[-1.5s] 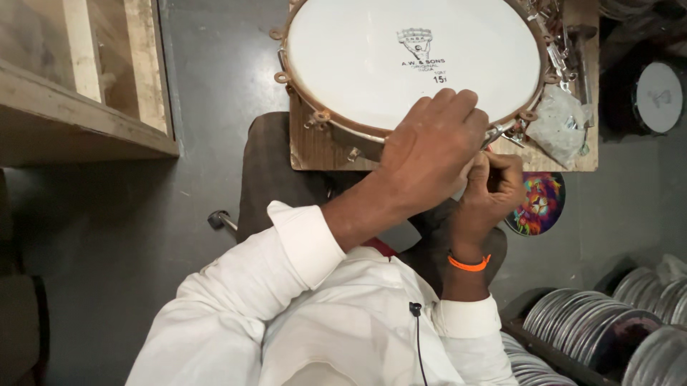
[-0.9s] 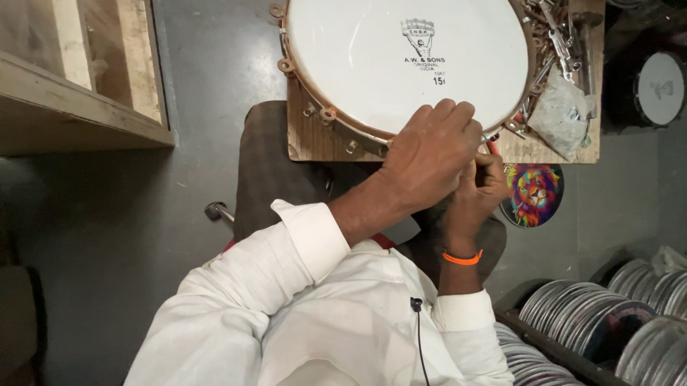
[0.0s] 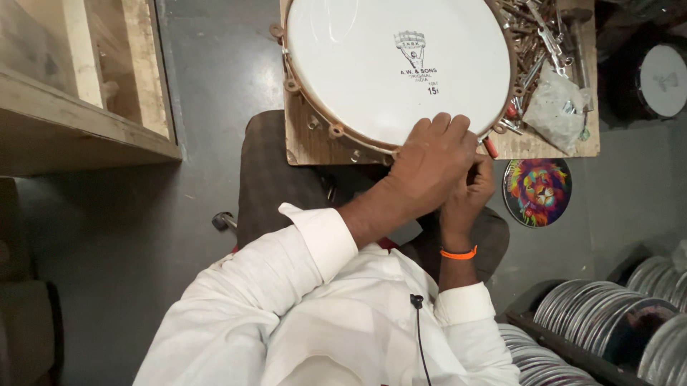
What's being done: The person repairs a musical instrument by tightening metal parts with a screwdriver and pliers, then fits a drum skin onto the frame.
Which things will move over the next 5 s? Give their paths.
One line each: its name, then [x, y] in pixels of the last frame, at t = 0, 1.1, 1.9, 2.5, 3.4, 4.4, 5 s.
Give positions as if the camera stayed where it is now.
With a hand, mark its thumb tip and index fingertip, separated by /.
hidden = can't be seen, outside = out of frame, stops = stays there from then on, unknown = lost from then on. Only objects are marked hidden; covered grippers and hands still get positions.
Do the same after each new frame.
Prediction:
metal drum with white skin and rusty rim: [397, 62] [393, 79] [428, 69] [421, 82] [423, 86] [427, 92] [427, 93]
silver hooked tension rod: [481, 139] hidden [479, 187] [449, 171] [504, 167] [445, 179] [445, 165]
left hand: [463, 160]/[461, 151] [459, 193]/[470, 183] [414, 184]/[433, 175] [428, 165]/[431, 165] [441, 163]/[437, 161] [440, 163]/[439, 162] [445, 175]/[447, 160]
right hand: [459, 158]/[460, 163] [483, 158]/[483, 158] [475, 182]/[484, 169] [448, 167]/[455, 163] [500, 180]/[493, 168] [443, 181]/[445, 177] [444, 172]/[450, 171]

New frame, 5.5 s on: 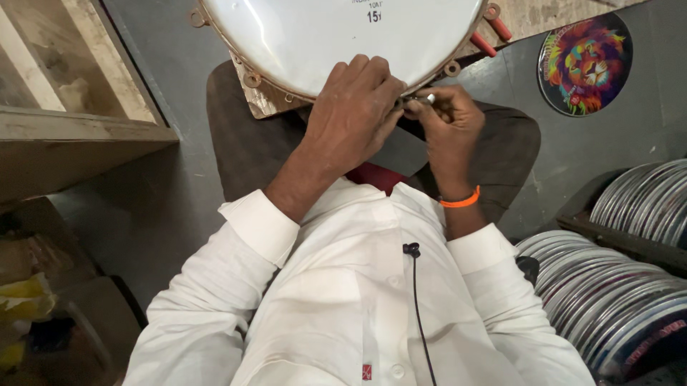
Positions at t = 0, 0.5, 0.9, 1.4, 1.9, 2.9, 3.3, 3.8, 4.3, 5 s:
metal drum with white skin and rusty rim: [343, 16] [344, 15] [344, 15] [346, 19] [345, 22] [344, 24] [347, 23] [338, 23] outside outside
silver hooked tension rod: [423, 100] [421, 95] [416, 92] [419, 92] [419, 95] [409, 100] [415, 84] [428, 54] [450, 3] outside
left hand: [401, 111]/[397, 92] [400, 113]/[400, 91] [414, 108]/[407, 91] [425, 101]/[409, 93] [423, 105]/[411, 94] [410, 106]/[399, 98] [391, 108]/[385, 107] [358, 95]/[380, 82] [415, 75]/outside outside
right hand: [416, 100]/[423, 97] [414, 99]/[419, 96] [417, 101]/[417, 92] [426, 102]/[421, 100] [424, 105]/[441, 86] [420, 88]/[424, 89] [400, 97]/[405, 94] [402, 80]/[409, 74] outside outside

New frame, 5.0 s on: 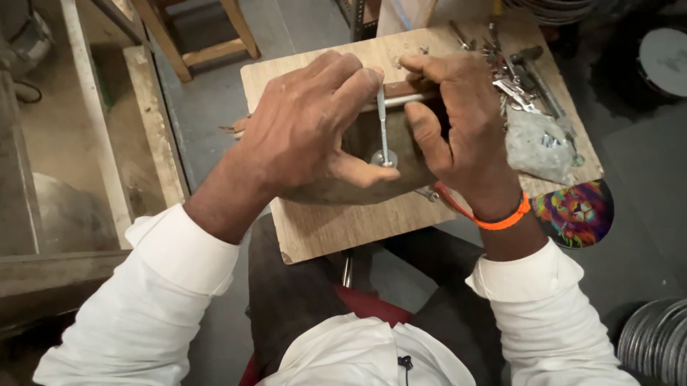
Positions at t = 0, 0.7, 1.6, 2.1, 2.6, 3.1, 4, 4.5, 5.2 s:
metal drum with white skin and rusty rim: [360, 134] [351, 110] [349, 111] [353, 109] [348, 149] [349, 150] [353, 159] [375, 151] [382, 145]
silver hooked tension rod: [382, 120] [383, 70] [375, 64] [378, 56] [394, 194] [393, 218] [414, 238] [444, 242] [482, 246]
left hand: [396, 183]/[373, 77] [401, 150]/[365, 35] [358, 96]/[361, 16] [361, 87]/[362, 13] [371, 214]/[360, 159] [392, 227]/[370, 214] [411, 251]/[402, 237] [417, 253]/[414, 249] [401, 259]/[398, 245]
right hand: [405, 107]/[415, 60] [393, 66]/[403, 50] [410, 12]/[403, 23] outside/[402, 14] [422, 141]/[422, 153] [412, 193]/[419, 193] [427, 221]/[428, 216] [429, 255]/[434, 241] [506, 237]/[511, 235]

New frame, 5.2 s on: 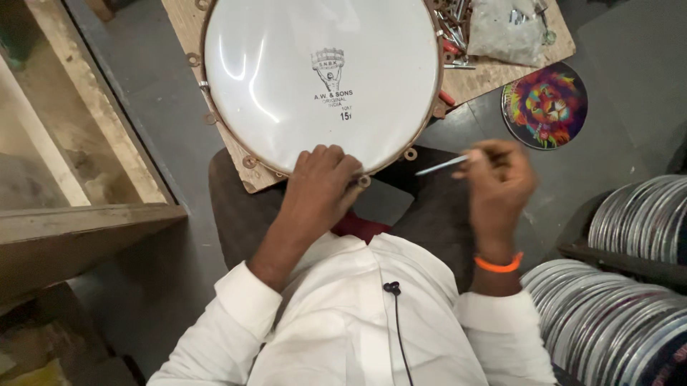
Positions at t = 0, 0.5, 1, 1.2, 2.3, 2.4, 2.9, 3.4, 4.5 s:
metal drum with white skin and rusty rim: [322, 62] [325, 67] [311, 61] [306, 69] [311, 62] [315, 55] [313, 48] [310, 58] [277, 47]
silver hooked tension rod: [445, 164] [435, 132] hidden hidden hidden hidden hidden hidden hidden
left hand: [362, 189]/[355, 175] [338, 202]/[332, 175] [322, 189]/[312, 183] [288, 191]/[278, 181] [379, 162]/[388, 130] [379, 151]/[390, 122] [384, 125]/[396, 78] [386, 119]/[393, 90] outside
right hand: [470, 150]/[474, 147] [443, 135]/[442, 136] [428, 127]/[424, 106] [409, 139]/[408, 127] [395, 145]/[398, 141] [397, 140]/[400, 136] [406, 120]/[406, 114] [401, 126]/[402, 120] [402, 114]/[406, 109]

